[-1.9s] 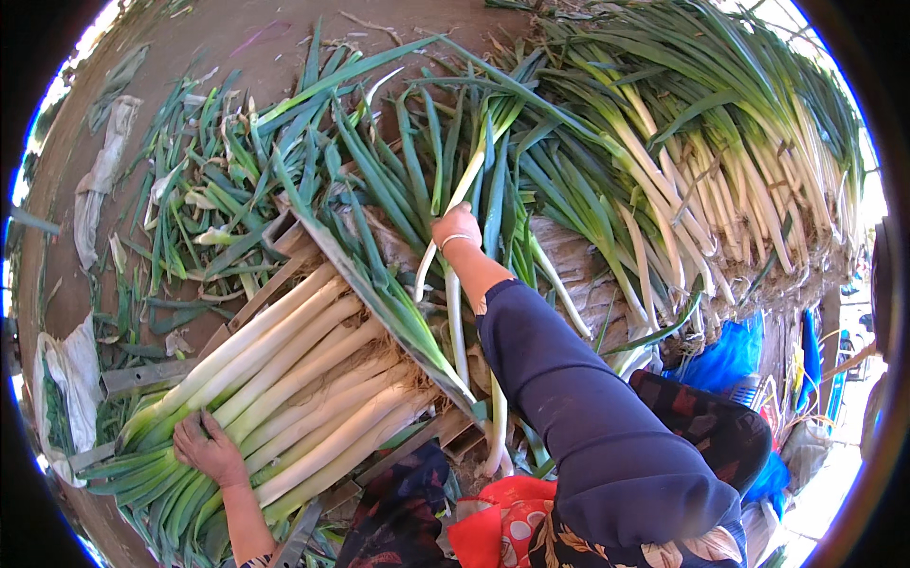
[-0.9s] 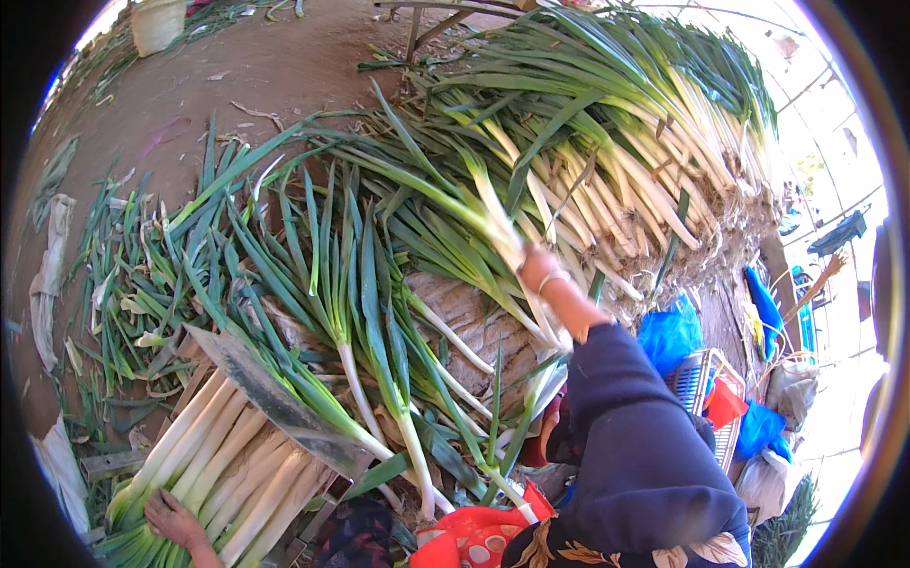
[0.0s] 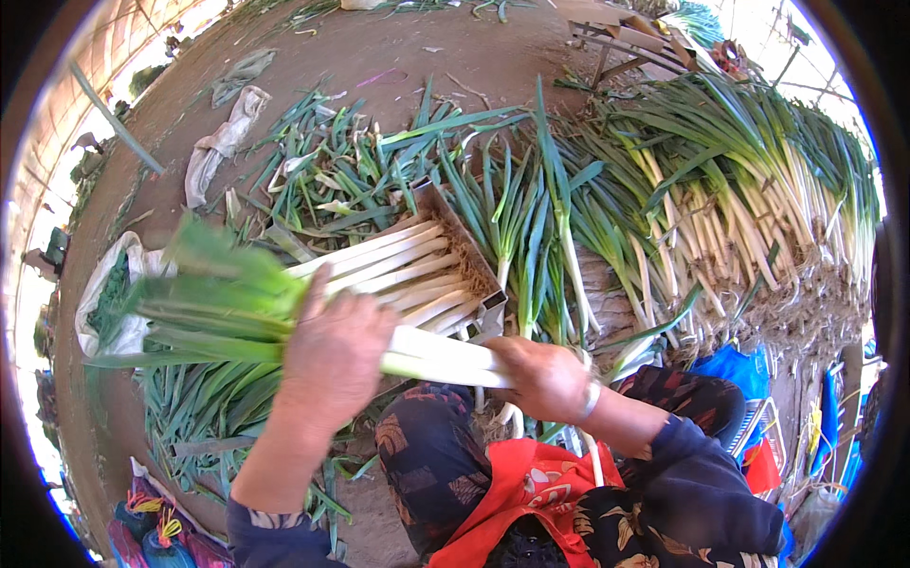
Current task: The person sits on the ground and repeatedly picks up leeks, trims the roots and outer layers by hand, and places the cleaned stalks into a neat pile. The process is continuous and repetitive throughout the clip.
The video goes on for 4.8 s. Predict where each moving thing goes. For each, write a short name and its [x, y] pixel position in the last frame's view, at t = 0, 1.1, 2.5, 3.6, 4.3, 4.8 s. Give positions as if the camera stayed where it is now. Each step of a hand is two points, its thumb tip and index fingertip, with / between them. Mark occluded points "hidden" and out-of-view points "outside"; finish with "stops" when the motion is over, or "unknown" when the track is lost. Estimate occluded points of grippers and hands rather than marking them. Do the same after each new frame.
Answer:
first small bunch of leeks: [320, 341] [336, 280] hidden hidden hidden hidden
second small bunch of leeks: hidden hidden [589, 206] [266, 346] [344, 274] hidden
left hand: [367, 339]/[383, 320] [315, 302]/[305, 276] [530, 250]/[514, 248] [201, 345]/[217, 322] [313, 307]/[301, 308] [513, 293]/[504, 281]
right hand: [499, 390]/[490, 344] [383, 282]/[395, 247] [605, 277]/[604, 289] [383, 327]/[367, 298] [432, 283]/[427, 253] [528, 351]/[522, 338]

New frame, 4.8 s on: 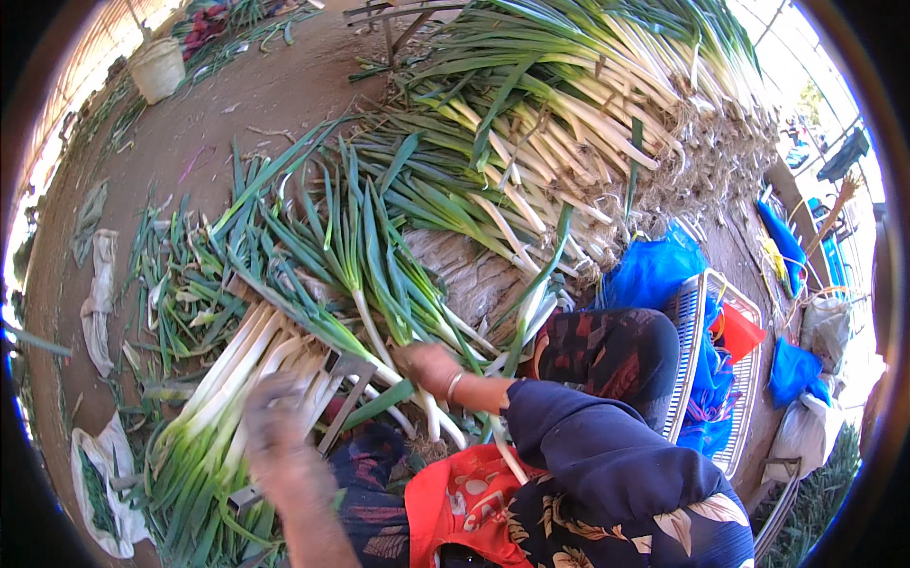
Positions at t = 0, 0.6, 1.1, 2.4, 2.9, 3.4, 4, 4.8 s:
pair of long leeks: [481, 142] [472, 117] [475, 148] outside outside outside outside [218, 440]
left hand: [286, 396]/[282, 381] [358, 348]/[360, 343] [373, 344]/[374, 344] [268, 425]/[260, 359] [480, 537]/[485, 523] [427, 532]/[367, 516] outside [221, 437]/[214, 434]
right hand: [415, 369]/[403, 360] [497, 169]/[510, 172] [507, 225]/[511, 235] [522, 511]/[487, 467] [542, 402]/[524, 384] [640, 456]/[617, 442] [315, 528]/[255, 505] [248, 360]/[248, 326]

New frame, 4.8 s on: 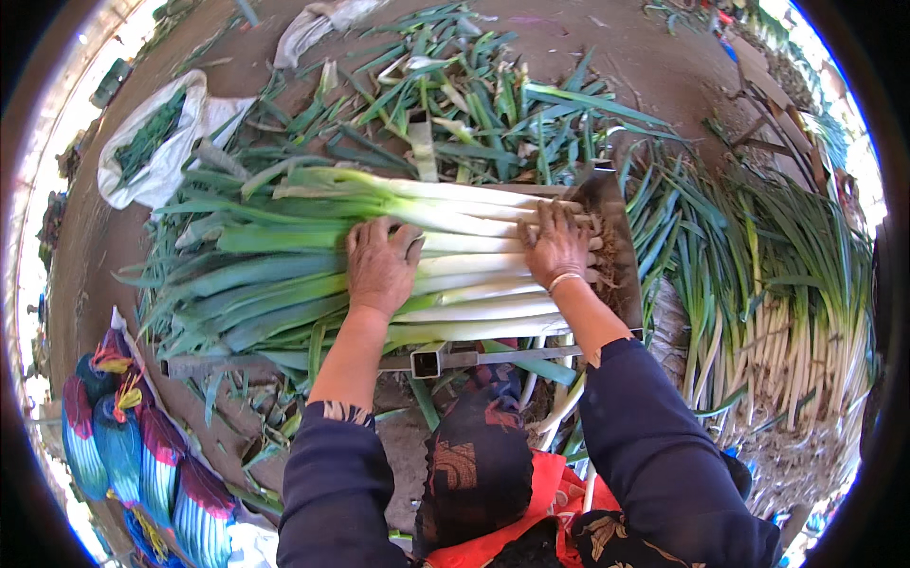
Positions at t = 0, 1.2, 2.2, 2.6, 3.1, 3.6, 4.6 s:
bunch of thick leeks: [683, 383] [683, 383] [683, 383] [683, 383] [616, 347] [601, 352] [780, 422]
left hand: [419, 246]/[415, 234] [235, 203]/[218, 205] [277, 304]/[270, 305] [437, 273]/[415, 246] [704, 336]/[688, 324] [692, 315]/[676, 308] [707, 346]/[692, 341]
right hand: [522, 224]/[546, 201] [523, 226]/[543, 199] [514, 225]/[534, 210] [512, 401]/[519, 377] [537, 395]/[541, 404] [530, 405]/[541, 407] [734, 475]/[723, 471]

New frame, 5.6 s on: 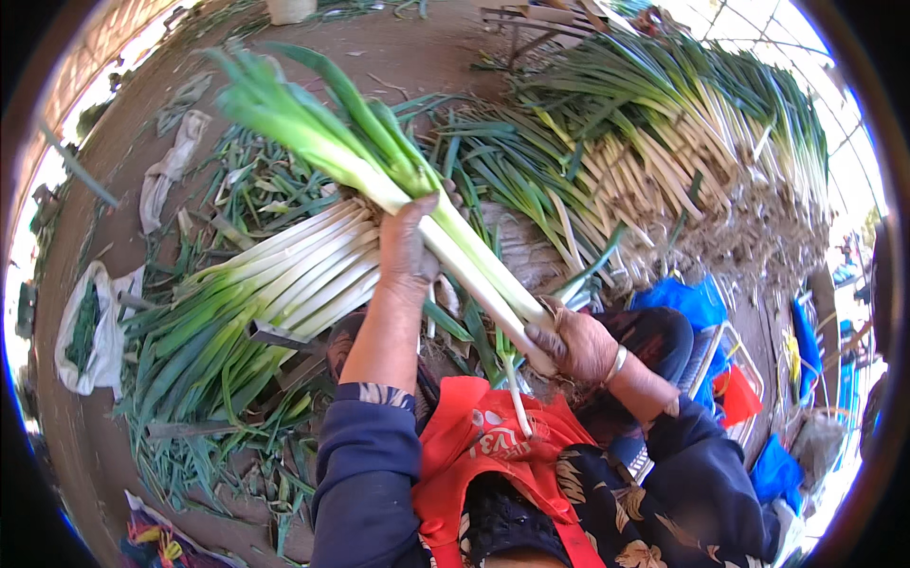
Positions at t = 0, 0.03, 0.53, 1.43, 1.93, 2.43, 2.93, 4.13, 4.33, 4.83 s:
bunch of thick leeks: [412, 206] [412, 207] [239, 246] [277, 289] stops
pair of leafy leeks: hidden hidden hidden hidden [403, 214] [420, 248] [477, 168] [478, 292] [492, 287] [203, 202]
left hand: [438, 200]/[440, 182] [439, 201]/[438, 184] [236, 228]/[246, 208] [275, 263]/[266, 262] [258, 259]/[251, 263] [254, 262]/[246, 269] [258, 225]/[257, 227] [497, 290]/[502, 297] [477, 255]/[495, 263] [126, 193]/[142, 173]
right hand: [526, 338]/[538, 308] [519, 347]/[541, 301] [409, 317]/[402, 260] [367, 237]/[356, 217] [444, 204]/[444, 212] [415, 345]/[439, 340] [494, 261]/[501, 267] [522, 394]/[531, 385] [567, 436]/[564, 410] [382, 268]/[369, 218]

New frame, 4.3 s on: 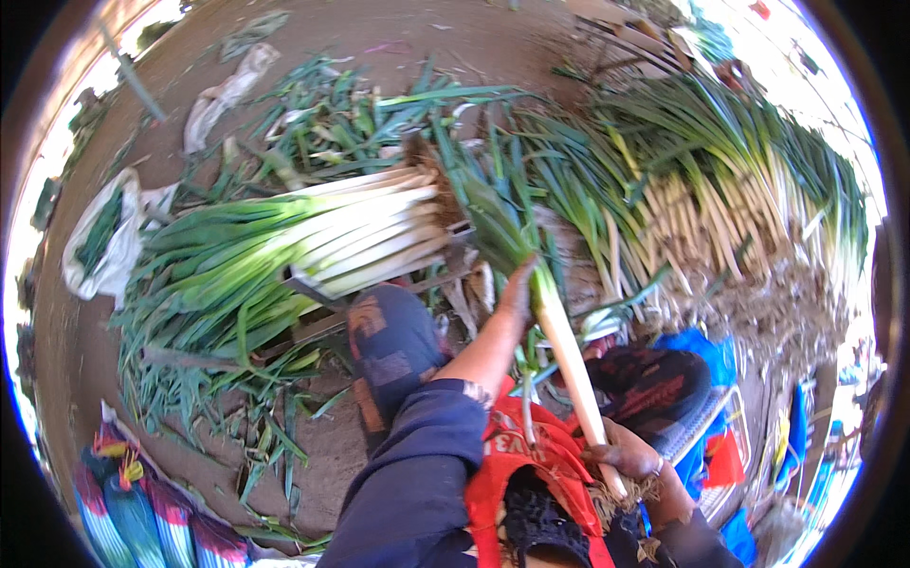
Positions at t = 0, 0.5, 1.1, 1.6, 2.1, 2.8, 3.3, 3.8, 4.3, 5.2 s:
pair of leafy leeks: [540, 291] [269, 123] [293, 187] [305, 207] [315, 199] stops
single slender leek: hidden hidden hidden hidden hidden [634, 173] [619, 180] [528, 185] [264, 161] [550, 214]
left hand: [532, 255]/[546, 267] [189, 86]/[211, 74] [297, 169]/[293, 167] [309, 189]/[302, 195] [297, 191]/[289, 195] [264, 205]/[255, 201] [263, 205]/[255, 203] [288, 192]/[286, 194] [310, 193]/[303, 198] [292, 199]/[282, 198]
right hand: [578, 456]/[578, 430] [445, 243]/[444, 188] [397, 175]/[384, 161] [394, 194]/[385, 188] [353, 192]/[377, 171] [655, 247]/[669, 247] [613, 234]/[624, 241] [520, 212]/[524, 223] [329, 158]/[328, 134] [436, 138]/[442, 130]

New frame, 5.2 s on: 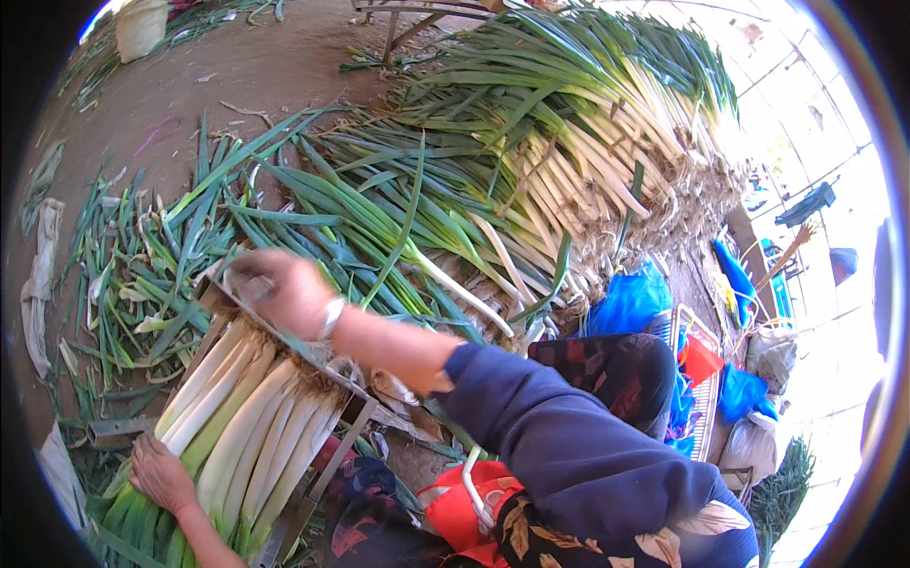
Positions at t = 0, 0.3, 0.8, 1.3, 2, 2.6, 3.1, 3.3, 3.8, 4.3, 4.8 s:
single straight leek: hidden [496, 181] [499, 200] [446, 272] [254, 199] [139, 444] [138, 444] [139, 451] [138, 455] [144, 446] [137, 455]
left hand: [151, 439]/[142, 438] [144, 449]/[132, 446] [141, 450]/[131, 452] [143, 443]/[134, 443] [157, 426]/[155, 428] [163, 435]/[162, 437] [129, 465]/[116, 454] [133, 466]/[119, 457] [94, 479]/[103, 494] [111, 531]/[111, 540] [133, 473]/[114, 460]
right hand: [237, 287]/[237, 266] [499, 234]/[501, 234] [492, 242]/[502, 245] [437, 325]/[439, 327] [334, 374]/[323, 341] [186, 386]/[178, 367] [189, 380]/[187, 362] [190, 380]/[190, 358] [187, 379]/[191, 356] [191, 375]/[195, 351] [185, 379]/[190, 355]

